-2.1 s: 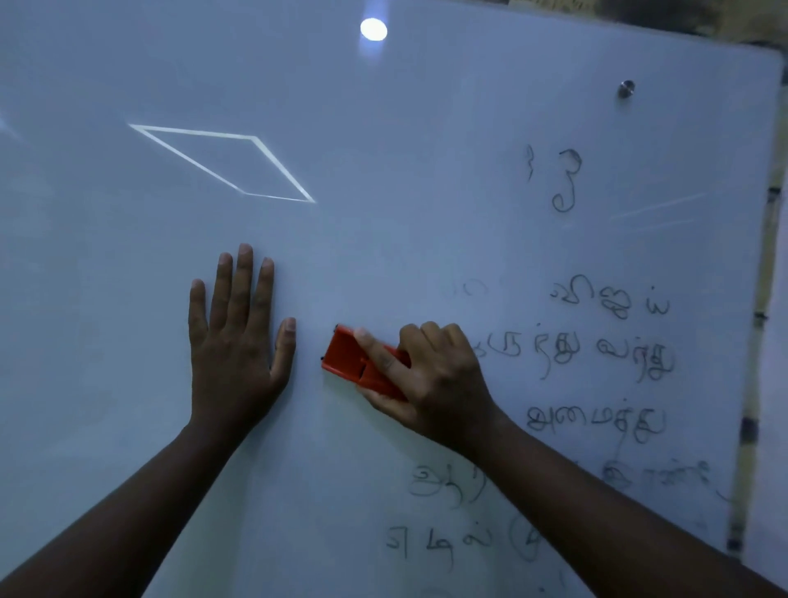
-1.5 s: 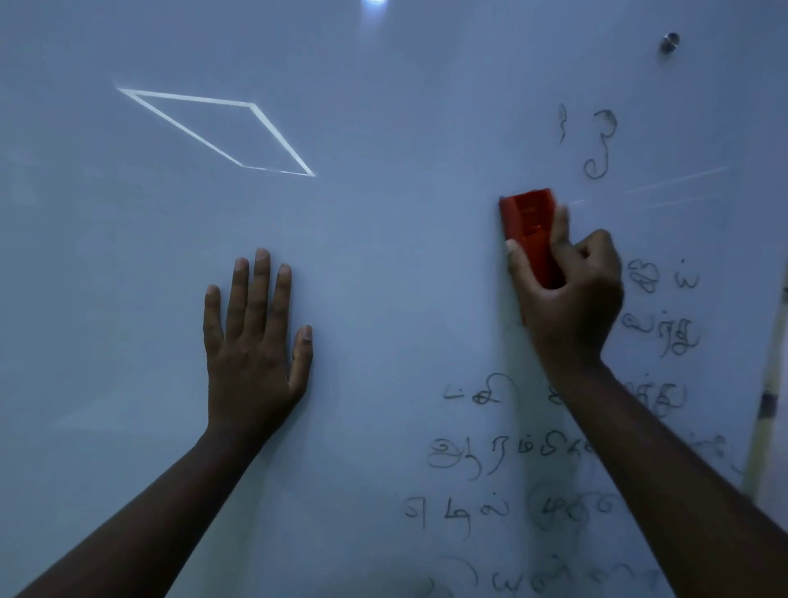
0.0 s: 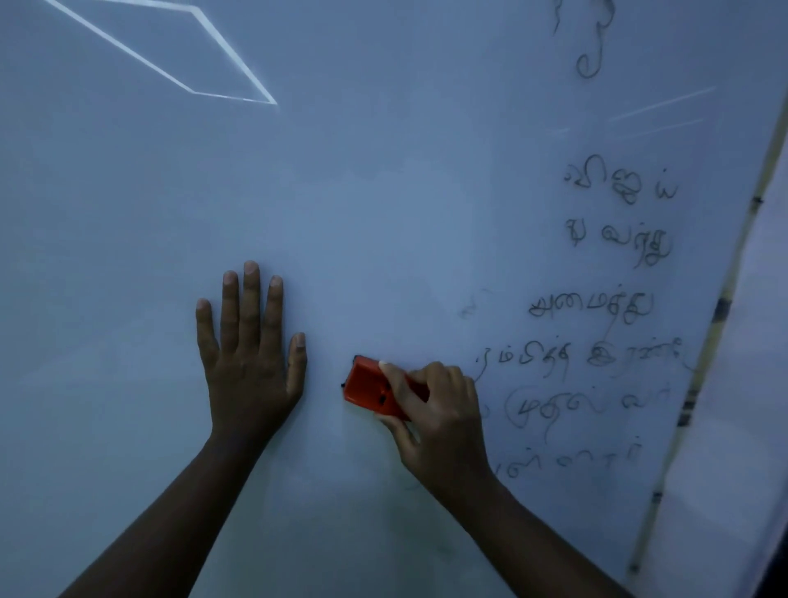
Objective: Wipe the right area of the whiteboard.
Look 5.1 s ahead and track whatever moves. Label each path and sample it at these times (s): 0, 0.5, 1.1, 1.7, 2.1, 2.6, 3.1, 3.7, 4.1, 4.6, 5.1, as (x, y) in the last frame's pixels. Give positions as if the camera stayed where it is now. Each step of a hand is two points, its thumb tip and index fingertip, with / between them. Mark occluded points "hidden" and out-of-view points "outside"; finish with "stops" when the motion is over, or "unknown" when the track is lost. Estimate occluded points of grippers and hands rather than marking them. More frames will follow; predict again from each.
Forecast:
red board eraser: (390, 393) (540, 318) (378, 480) (415, 442) (415, 533) (469, 459) outside (381, 596) outside outside (465, 574)
left hand: (292, 332)/(260, 278) (290, 362)/(262, 314) (292, 389)/(264, 343) (289, 422)/(264, 379) (294, 450)/(270, 410) (301, 479)/(278, 441) (309, 505)/(292, 463) (312, 518)/(301, 475) (340, 522)/(319, 482) (406, 524)/(377, 491) (402, 530)/(377, 493)
right hand: (385, 409)/(394, 358) (522, 316)/(578, 289) (372, 503)/(373, 453) (409, 461)/(432, 416) (412, 551)/(416, 500) (450, 478)/(494, 456) outside (390, 582)/(388, 585) outside outside (468, 566)/(463, 580)

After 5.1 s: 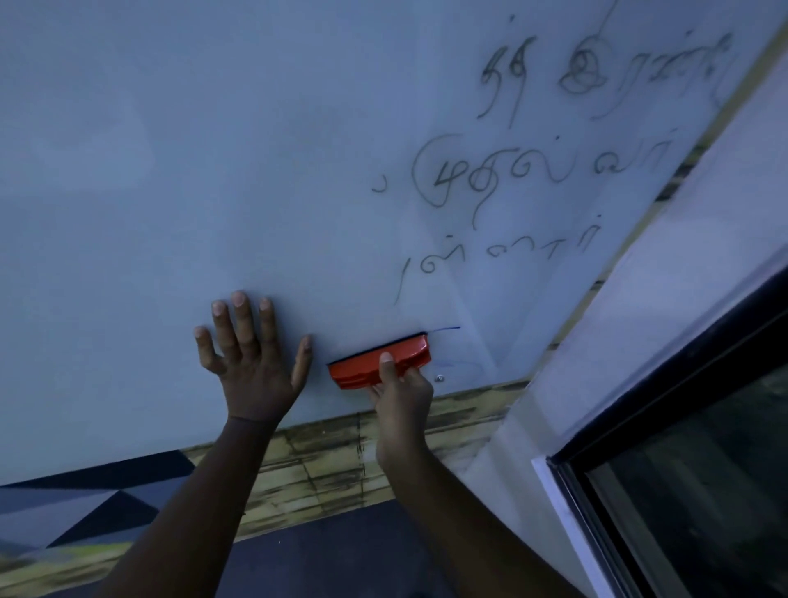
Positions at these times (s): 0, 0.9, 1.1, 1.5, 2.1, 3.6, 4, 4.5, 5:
red board eraser: (380, 361) (491, 370) (490, 380) (434, 403) (414, 348) (411, 271) (602, 190) (326, 264) (573, 162)
left hand: (301, 330)/(249, 296) (300, 339)/(251, 301) (304, 340)/(253, 304) (311, 346)/(260, 310) (316, 348)/(263, 308) (243, 230)/(189, 156) (245, 232)/(191, 160) (247, 231)/(194, 160) (246, 237)/(196, 168)
right hand: (383, 355)/(379, 366) (501, 363)/(496, 370) (494, 374)/(488, 381) (445, 398)/(443, 404) (386, 366)/(413, 345) (396, 290)/(435, 233) (602, 172)/(637, 161) (317, 286)/(345, 216) (568, 145)/(630, 122)

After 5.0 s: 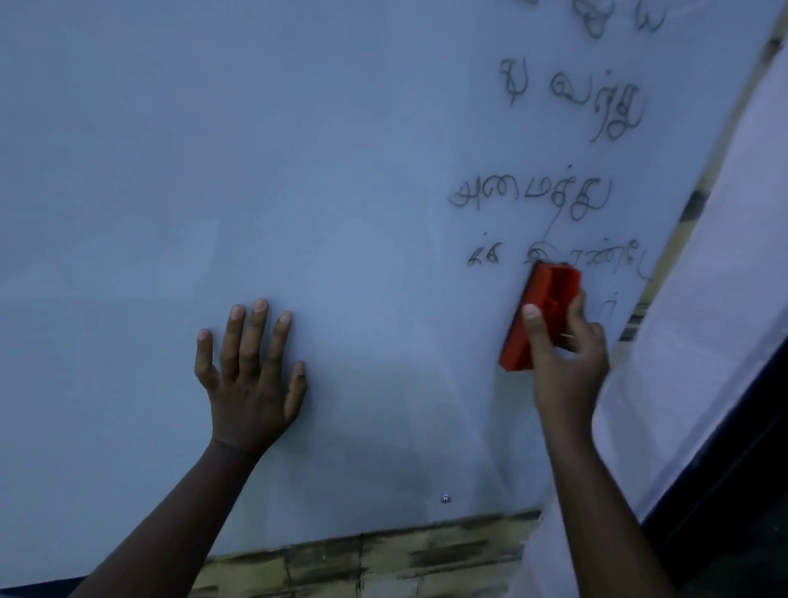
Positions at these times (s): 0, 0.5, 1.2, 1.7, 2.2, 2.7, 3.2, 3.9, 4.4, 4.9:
red board eraser: (542, 314) (450, 269) (590, 229) (436, 219) (467, 108) (671, 91) (375, 39) outside outside outside
left hand: (294, 357)/(272, 311) (272, 203)/(238, 136) (291, 229)/(254, 159) (299, 236)/(263, 169) (292, 73)/outside (311, 70)/outside (312, 66)/outside outside outside outside
right hand: (534, 305)/(580, 289) (417, 283)/(463, 249) (577, 219)/(635, 197) (403, 241)/(449, 188) (448, 115)/(508, 70) (681, 38)/(701, 71) (346, 44)/outside outside outside outside

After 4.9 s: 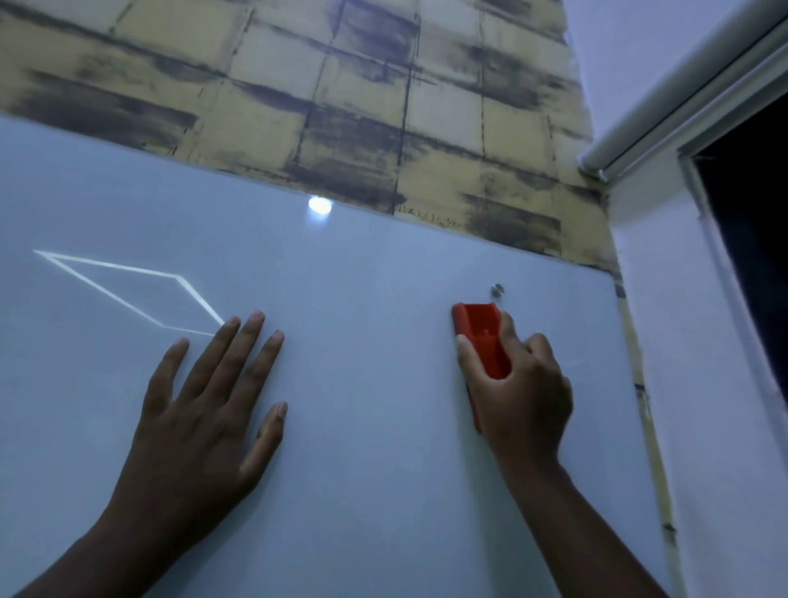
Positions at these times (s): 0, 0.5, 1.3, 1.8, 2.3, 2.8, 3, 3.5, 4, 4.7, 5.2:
red board eraser: (484, 351) (567, 328) (593, 285) (548, 362) (601, 489) outside outside outside outside outside outside
left hand: (272, 403)/(266, 331) (389, 356)/(376, 297) (402, 371)/(380, 309) (418, 398)/(389, 333) (429, 478)/(402, 408) outside/(415, 525) outside/(416, 578) outside outside outside outside
right hand: (470, 338)/(511, 310) (557, 318)/(590, 295) (585, 283)/(614, 260) (539, 373)/(564, 334) (604, 509)/(623, 453) outside outside outside outside outside outside

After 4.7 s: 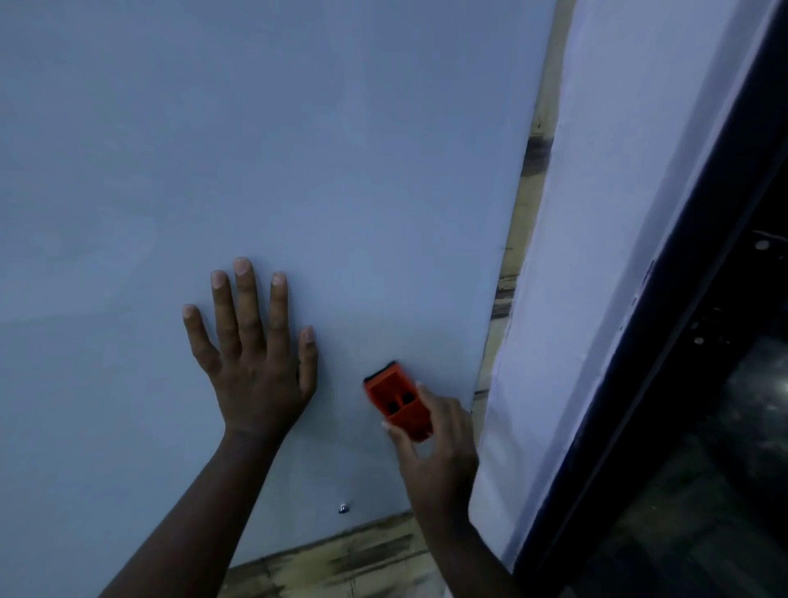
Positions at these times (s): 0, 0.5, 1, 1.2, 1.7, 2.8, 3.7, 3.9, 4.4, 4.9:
red board eraser: (401, 402) (495, 274) (431, 413) (452, 436) (408, 509) (322, 583) outside outside outside outside
left hand: (299, 323)/(260, 274) (309, 353)/(277, 307) (313, 369)/(286, 326) (315, 377)/(288, 335) (310, 409)/(294, 367) outside/(145, 553) outside outside outside unknown
right hand: (385, 423)/(419, 388) (475, 276)/(520, 264) (409, 432)/(445, 406) (435, 439)/(464, 426) (412, 496)/(406, 512) outside/(335, 582) outside outside outside outside

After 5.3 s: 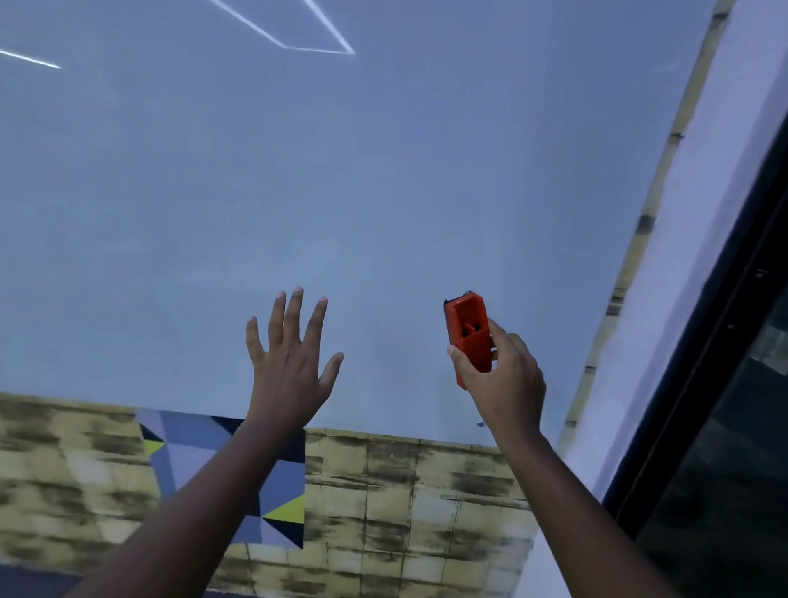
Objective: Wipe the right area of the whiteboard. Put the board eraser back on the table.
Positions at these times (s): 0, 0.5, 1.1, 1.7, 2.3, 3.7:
red board eraser: (469, 335) (189, 333) outside outside outside hidden
left hand: (327, 352)/(307, 300) (24, 393)/outside outside outside unknown
right hand: (447, 346)/(481, 317) (172, 346)/(215, 305) outside outside outside unknown

